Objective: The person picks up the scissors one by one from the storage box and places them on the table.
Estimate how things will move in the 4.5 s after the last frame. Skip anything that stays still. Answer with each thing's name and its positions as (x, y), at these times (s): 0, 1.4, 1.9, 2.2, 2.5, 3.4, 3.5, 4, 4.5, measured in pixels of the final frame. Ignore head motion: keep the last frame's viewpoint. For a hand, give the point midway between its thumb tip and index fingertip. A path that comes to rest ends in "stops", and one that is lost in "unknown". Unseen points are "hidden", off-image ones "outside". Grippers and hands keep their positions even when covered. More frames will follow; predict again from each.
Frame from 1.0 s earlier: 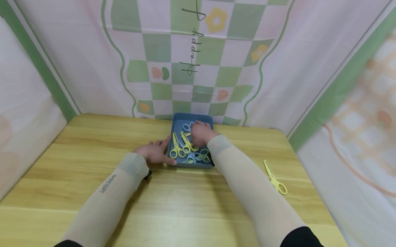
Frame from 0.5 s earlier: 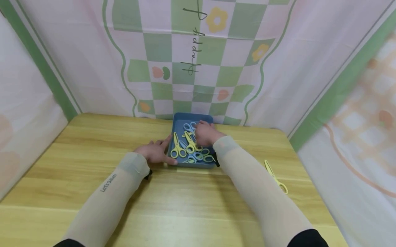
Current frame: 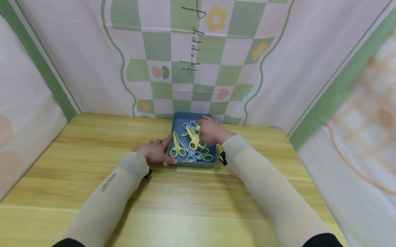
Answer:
yellow scissors: (194, 139) (230, 138) (235, 152) (235, 158) (235, 160) (235, 163) (235, 164) (233, 172) (234, 175)
right hand: (211, 142) (244, 144) (251, 155) (253, 161) (253, 162) (245, 164) (245, 165) (244, 173) (246, 176)

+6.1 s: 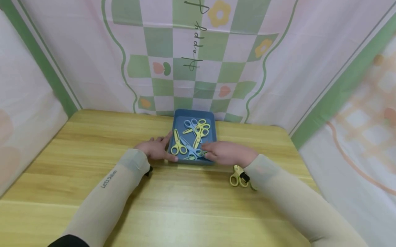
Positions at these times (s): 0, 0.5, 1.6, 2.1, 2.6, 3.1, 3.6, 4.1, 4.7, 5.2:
blue scissors: (191, 149) (188, 143) (189, 144) (190, 144) (191, 144) (193, 143) (195, 141) (200, 138) (217, 143) (228, 163)
right hand: (210, 151) (198, 152) (205, 144) (207, 140) (209, 139) (210, 141) (212, 139) (219, 141) (236, 151) (247, 170)

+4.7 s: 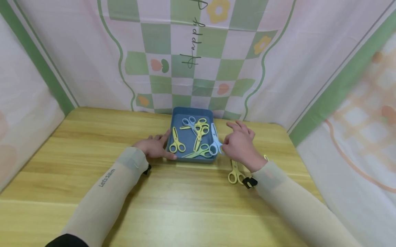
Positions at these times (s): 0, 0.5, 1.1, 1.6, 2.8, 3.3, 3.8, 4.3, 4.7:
blue scissors: (215, 141) (227, 161) (221, 176) stops
green scissors: (200, 152) (200, 152) (200, 152) (200, 152) (200, 152) (189, 147) (193, 146) (195, 147) (197, 150)
right hand: (234, 149) (246, 168) (238, 181) (238, 182) (210, 154) (205, 152) (208, 140) (210, 142) (211, 144)

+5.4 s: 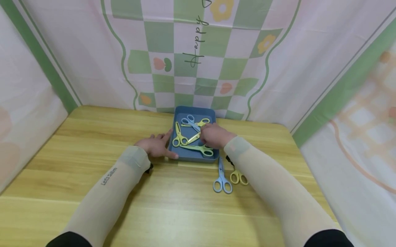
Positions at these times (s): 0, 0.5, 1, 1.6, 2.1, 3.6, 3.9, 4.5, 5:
green scissors: (199, 148) (202, 147) (204, 143) (206, 147) (210, 156) (206, 184) stops
right hand: (215, 143) (219, 140) (221, 140) (224, 147) (228, 161) (226, 189) (224, 189) (223, 190) (225, 182)

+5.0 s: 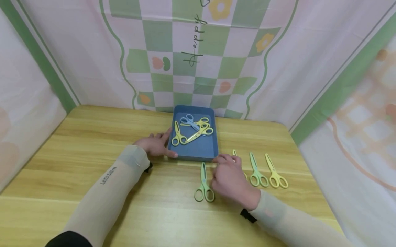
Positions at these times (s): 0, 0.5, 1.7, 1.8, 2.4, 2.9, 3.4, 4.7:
right hand: (225, 181) (224, 175) (216, 142) stops

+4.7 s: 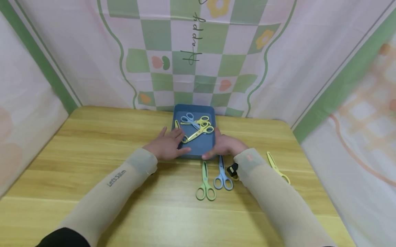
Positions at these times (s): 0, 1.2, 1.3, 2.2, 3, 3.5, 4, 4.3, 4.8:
yellow scissors: (178, 128) (188, 136) (188, 135) (190, 135) (188, 135) (187, 134) (185, 131) (183, 132) (179, 144)
left hand: (195, 140) (196, 133) (193, 131) (189, 128) (189, 129) (188, 132) (183, 130) (181, 133) (175, 148)

